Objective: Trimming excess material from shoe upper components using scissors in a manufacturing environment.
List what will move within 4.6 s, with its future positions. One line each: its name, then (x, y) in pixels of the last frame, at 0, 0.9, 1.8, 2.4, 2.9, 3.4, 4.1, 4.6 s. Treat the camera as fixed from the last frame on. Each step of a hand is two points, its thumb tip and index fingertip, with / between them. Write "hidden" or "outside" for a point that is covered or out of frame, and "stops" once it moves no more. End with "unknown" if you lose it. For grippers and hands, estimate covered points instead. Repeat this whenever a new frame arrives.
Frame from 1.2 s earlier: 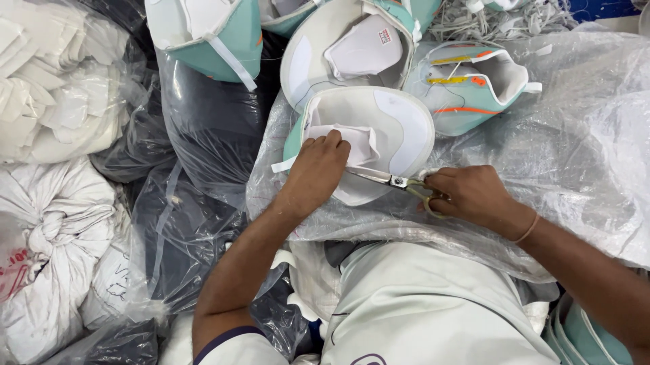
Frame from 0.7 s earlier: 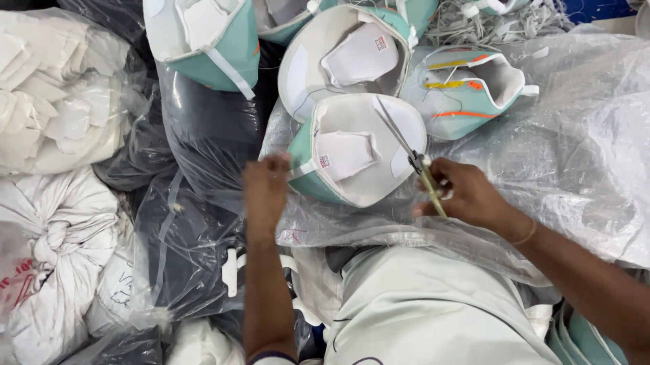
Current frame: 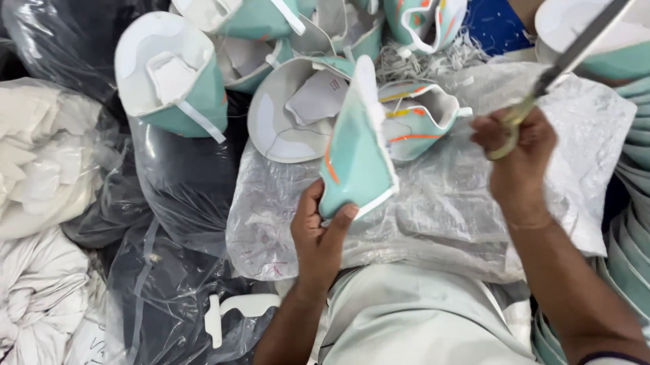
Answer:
teal and white shoe upper: (357, 150) (329, 141) (357, 138) (374, 131) (318, 120) (329, 118) (386, 92) (412, 113)
large brass-handled scissors: (544, 83) (435, 169) (526, 81) (493, 121) (407, 172) (405, 158) (490, 118) (478, 147)
left hand: (354, 206)/(338, 179) (330, 199)/(308, 179) (376, 220)/(365, 207) (362, 213)/(369, 200) (344, 188)/(320, 178) (358, 193)/(334, 190) (364, 199)/(370, 200) (354, 194)/(360, 179)
right hand: (488, 126)/(494, 124) (423, 209)/(457, 197) (452, 135)/(467, 124) (454, 153)/(466, 143) (394, 222)/(419, 175) (392, 189)/(426, 178) (481, 170)/(425, 127) (419, 185)/(419, 155)

